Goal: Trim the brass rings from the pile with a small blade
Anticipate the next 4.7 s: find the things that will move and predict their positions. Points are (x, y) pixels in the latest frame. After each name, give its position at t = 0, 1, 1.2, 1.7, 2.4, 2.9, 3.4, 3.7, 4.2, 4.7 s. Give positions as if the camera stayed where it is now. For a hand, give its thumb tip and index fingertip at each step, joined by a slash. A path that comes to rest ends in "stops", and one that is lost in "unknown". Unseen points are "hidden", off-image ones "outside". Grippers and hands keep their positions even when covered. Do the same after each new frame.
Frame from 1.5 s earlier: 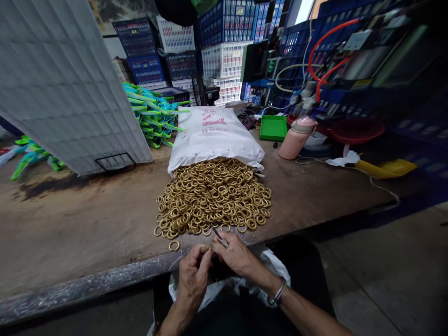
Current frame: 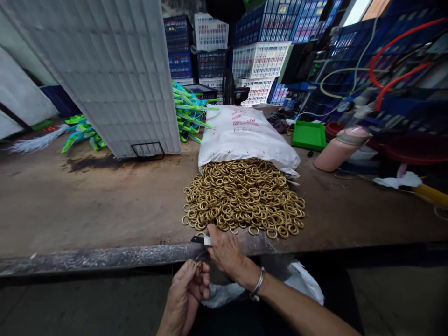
small blade with white handle: (202, 241) (233, 248) (245, 247) (260, 246) (245, 251) (251, 232) (258, 238) (264, 243) (261, 246) (261, 247)
brass ring: (201, 236) (220, 250) (234, 253) (246, 255) (244, 262) (221, 252) hidden hidden hidden hidden
brass ring: (254, 230) (254, 230) (254, 230) (254, 230) (254, 230) (253, 234) (253, 240) (249, 243) stops
handful of brass rings: hidden hidden hidden hidden hidden (218, 268) (237, 271) hidden hidden hidden
left hand: (197, 262)/(203, 267) (226, 253)/(224, 259) (238, 258)/(236, 266) (248, 256)/(245, 266) (248, 265)/(242, 276) (221, 245)/(223, 245) (243, 249)/(239, 247) (249, 246)/(248, 253) (253, 250)/(252, 258) (248, 246)/(245, 253)
right hand: (212, 244)/(209, 236) (226, 249)/(227, 254) (236, 249)/(237, 257) (253, 247)/(251, 256) (262, 259)/(252, 253) (260, 235)/(257, 230) (260, 241)/(257, 240) (255, 242)/(257, 248) (252, 242)/(256, 254) (257, 246)/(252, 251)

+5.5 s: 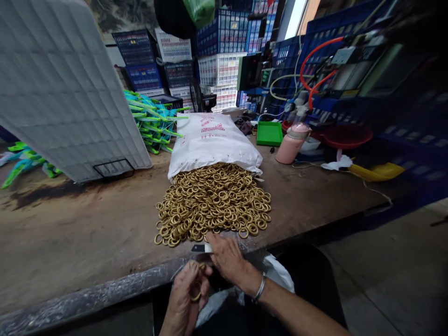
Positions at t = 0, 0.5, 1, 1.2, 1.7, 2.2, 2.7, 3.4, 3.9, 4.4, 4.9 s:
small blade with white handle: (203, 248) (228, 236) (227, 241) (224, 242) (219, 253) (218, 237) (213, 232) (231, 232) (227, 240) (225, 242) (218, 254)
brass ring: hidden (216, 240) (215, 251) (214, 253) (211, 252) (208, 257) hidden hidden hidden hidden hidden
brass ring: hidden hidden hidden hidden hidden hidden hidden (220, 245) (215, 250) (214, 253) (210, 253)
handful of brass rings: (195, 294) (197, 275) hidden hidden hidden (201, 285) (198, 274) (201, 266) (202, 260) (205, 269) (208, 278)
left hand: (198, 262)/(205, 270) (199, 253)/(200, 252) (215, 252)/(215, 259) (215, 252)/(216, 265) (210, 249)/(211, 259) (205, 256)/(209, 268) (199, 253)/(204, 254) (218, 259)/(217, 246) (216, 251)/(217, 252) (215, 250)/(217, 261) (215, 249)/(212, 256)
right hand: (215, 250)/(208, 241) (220, 237)/(221, 244) (217, 244)/(222, 252) (217, 246)/(220, 252) (223, 257)/(219, 258) (229, 241)/(220, 237) (222, 235)/(214, 230) (220, 243)/(224, 246) (218, 242)/(222, 253) (217, 245)/(220, 253) (227, 260)/(219, 257)

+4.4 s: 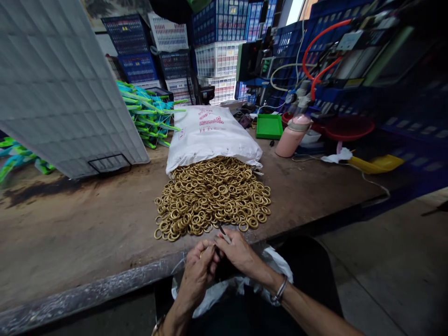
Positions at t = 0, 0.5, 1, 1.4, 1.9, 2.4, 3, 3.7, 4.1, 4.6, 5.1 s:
small blade with white handle: (225, 235) (218, 247) (231, 238) (245, 227) (244, 225) (245, 222) (237, 225) (229, 235) (222, 242) (221, 244) (229, 230)
brass ring: (214, 246) (210, 247) (216, 257) hidden hidden hidden hidden hidden hidden hidden hidden
brass ring: hidden hidden hidden hidden hidden (235, 223) (224, 231) (220, 236) (215, 240) (214, 243) (215, 249)
handful of brass rings: (205, 262) (208, 272) (212, 282) (213, 274) (214, 269) (208, 246) hidden hidden hidden hidden (210, 278)
left hand: (215, 244)/(217, 254) (215, 243)/(212, 250) (216, 256)/(221, 267) (219, 254)/(221, 250) (223, 250)/(222, 249) (221, 235)/(218, 228) (225, 233)/(224, 234) (220, 235)/(219, 240) (219, 237)/(217, 240) (217, 241)/(217, 247) (213, 249)/(214, 256)
right hand: (216, 238)/(220, 246) (227, 253)/(219, 251) (242, 242)/(235, 237) (251, 231)/(247, 222) (248, 227)/(244, 224) (235, 220)/(234, 226) (227, 226)/(231, 241) (231, 238)/(224, 240) (233, 243)/(224, 241) (233, 243)/(225, 240) (241, 236)/(233, 233)

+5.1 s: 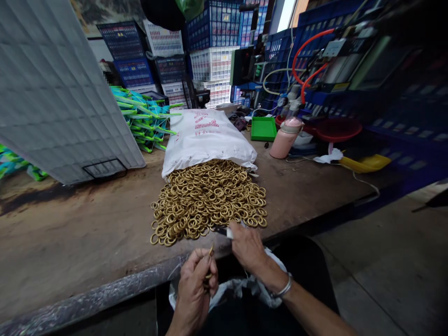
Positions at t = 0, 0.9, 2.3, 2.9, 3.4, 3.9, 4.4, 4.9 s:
small blade with white handle: (226, 232) (237, 229) (231, 230) (234, 230) (232, 235) (222, 247) stops
brass ring: hidden (231, 232) hidden (222, 240) (221, 243) (219, 241) (216, 245) (214, 245)
handful of brass rings: (206, 282) (207, 278) (211, 258) (211, 253) hidden hidden hidden hidden
left hand: (209, 252)/(210, 259) (208, 255)/(211, 258) (225, 249)/(223, 247) (226, 244)/(225, 248) (220, 244)/(220, 251) (217, 243)/(217, 247) (216, 245)/(216, 253) (216, 246)/(216, 254)
right hand: (238, 238)/(230, 235) (242, 232)/(238, 228) (238, 234)/(234, 231) (225, 234)/(224, 241) (223, 232)/(226, 242) (234, 253)/(223, 249) (232, 251)/(225, 251) (235, 254)/(225, 249)

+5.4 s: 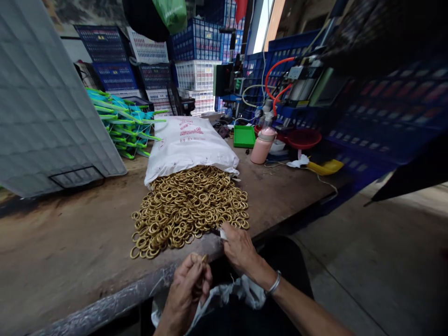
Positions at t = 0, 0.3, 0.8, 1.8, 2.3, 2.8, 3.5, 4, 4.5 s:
small blade with white handle: (221, 233) (224, 223) (225, 221) (214, 233) (214, 243) (219, 244) (224, 239) (224, 230) (224, 233)
brass ring: hidden hidden (218, 231) (202, 238) (201, 249) (207, 249) (214, 280) hidden hidden
handful of brass rings: (198, 285) (197, 279) (198, 271) (186, 255) (188, 260) (191, 266) (206, 304) hidden hidden
left hand: (204, 260)/(207, 273) (203, 254)/(206, 261) (203, 250)/(202, 253) (200, 241)/(203, 245) (202, 250)/(204, 253) (205, 252)/(204, 256) (211, 278)/(210, 287) (199, 279)/(197, 276) (210, 278)/(210, 282)
right hand: (230, 242)/(222, 238) (228, 224)/(225, 220) (227, 223)/(224, 221) (205, 232)/(209, 246) (204, 244)/(207, 249) (214, 245)/(211, 250) (233, 245)/(225, 239) (222, 234)/(224, 232) (229, 236)/(226, 236)

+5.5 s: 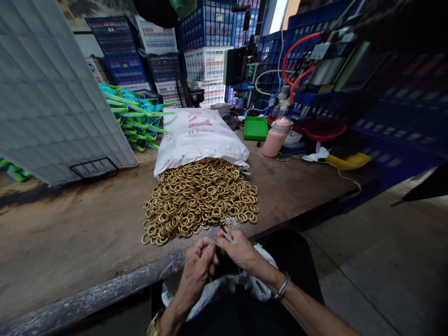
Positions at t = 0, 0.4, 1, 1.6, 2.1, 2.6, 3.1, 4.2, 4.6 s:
small blade with white handle: (226, 233) (227, 231) (218, 246) (227, 223) (232, 224) (229, 223) (226, 231) (222, 216) (219, 207)
brass ring: (215, 242) (215, 243) (211, 247) (207, 254) hidden hidden hidden hidden (199, 262)
brass ring: hidden hidden hidden (223, 226) (222, 225) (215, 236) (214, 236) (207, 249) (201, 252)
left hand: (215, 241)/(216, 254) (214, 245)/(220, 253) (212, 244)/(215, 254) (207, 248)/(211, 253) (208, 237)/(209, 237) (214, 240)/(219, 240) (215, 235)/(218, 248) (207, 240)/(214, 250) (200, 239)/(204, 242)
right hand: (217, 238)/(220, 244) (219, 235)/(222, 248) (228, 251)/(221, 249) (232, 226)/(229, 224) (225, 225)/(226, 230) (219, 230)/(219, 239) (217, 232)/(221, 240) (226, 217)/(223, 214) (221, 209)/(220, 211)

